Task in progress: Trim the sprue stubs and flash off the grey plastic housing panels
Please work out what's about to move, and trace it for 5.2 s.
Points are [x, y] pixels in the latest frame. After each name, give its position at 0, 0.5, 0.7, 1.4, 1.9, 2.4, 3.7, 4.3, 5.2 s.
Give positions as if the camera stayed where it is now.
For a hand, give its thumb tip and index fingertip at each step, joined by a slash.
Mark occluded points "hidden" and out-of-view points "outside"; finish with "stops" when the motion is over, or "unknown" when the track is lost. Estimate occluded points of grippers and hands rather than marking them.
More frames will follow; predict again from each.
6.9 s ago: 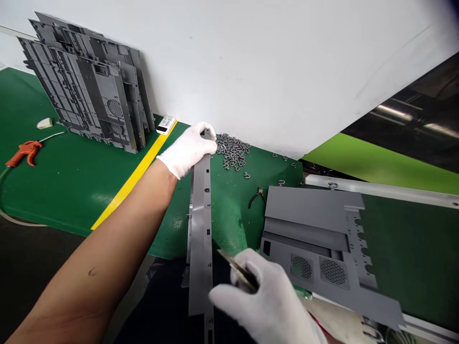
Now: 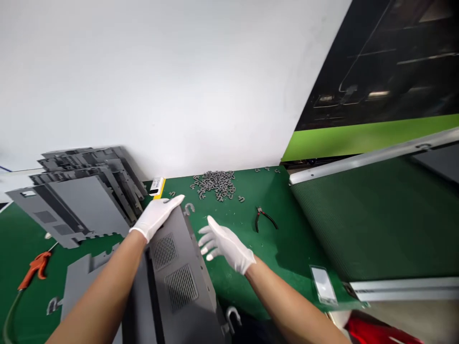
grey plastic housing panel: [140, 291] [105, 317] [85, 326] [124, 276] [146, 248] [169, 256] [167, 264] stops
silver utility knife: hidden [183, 269] [190, 253] [248, 245] stops
black and red side cutters: [263, 218] [263, 218] [263, 218] [263, 218] [260, 213] [212, 239] [198, 232] stops
grey U-shaped sprue stub: [52, 306] outside hidden hidden hidden [119, 252] [121, 261] [127, 258] [127, 257]
left hand: [185, 198]/[178, 207] [148, 224]/[142, 240] [131, 232]/[131, 246] unknown
right hand: [211, 219]/[201, 238] [167, 228]/[166, 249] [182, 263]/[192, 258] [260, 243]/[268, 237] [256, 222]/[257, 218] [211, 242]/[212, 241] [198, 234]/[201, 238] stops

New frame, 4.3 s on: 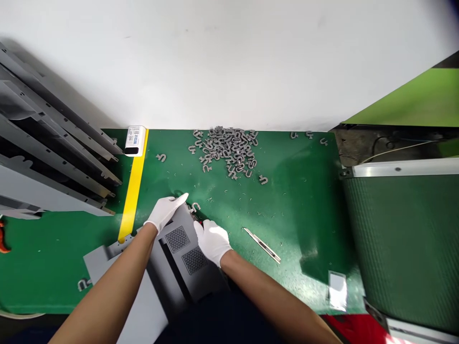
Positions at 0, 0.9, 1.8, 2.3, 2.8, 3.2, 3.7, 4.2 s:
grey plastic housing panel: [158, 277] [155, 274] [156, 274] [158, 272] [158, 267] [157, 263] stops
black and red side cutters: [198, 219] [199, 217] [241, 282] [235, 279] [236, 279] [235, 276] stops
left hand: [188, 195]/[178, 207] [190, 195]/[179, 207] [191, 193]/[180, 196] [193, 196]/[181, 205] [191, 193]/[180, 201] [184, 189]/[177, 196] stops
right hand: [196, 224]/[204, 229] [196, 221]/[203, 226] [245, 288]/[249, 299] [234, 287]/[238, 293] [235, 286]/[240, 293] [235, 284]/[239, 289] stops

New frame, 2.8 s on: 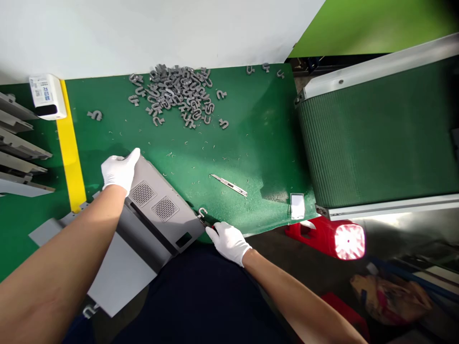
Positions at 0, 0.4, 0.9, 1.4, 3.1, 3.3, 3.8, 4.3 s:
grey plastic housing panel: [120, 232] [121, 230] [122, 231] [122, 230] hidden hidden hidden [130, 227]
black and red side cutters: [209, 225] [209, 223] [209, 222] [207, 220] hidden [239, 117] [242, 214] [231, 229]
left hand: [140, 152]/[131, 164] [131, 150]/[128, 162] stops

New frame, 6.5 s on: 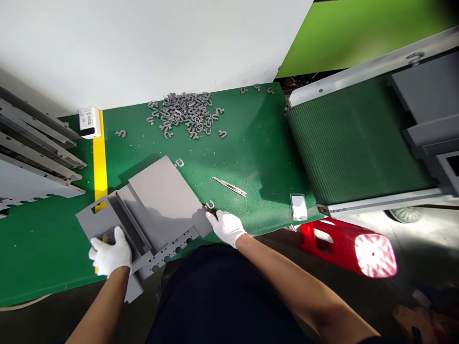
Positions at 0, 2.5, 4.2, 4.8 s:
black and red side cutters: [211, 211] [181, 177] [241, 179] [244, 184]
grey U-shaped sprue stub: [210, 204] [256, 175] stops
left hand: [119, 227]/[94, 239] [114, 226]/[91, 239] [147, 152]/[142, 160] unknown
right hand: [208, 214]/[216, 220] [178, 176]/[188, 185] [238, 182]/[242, 177] [239, 159]/[236, 158]

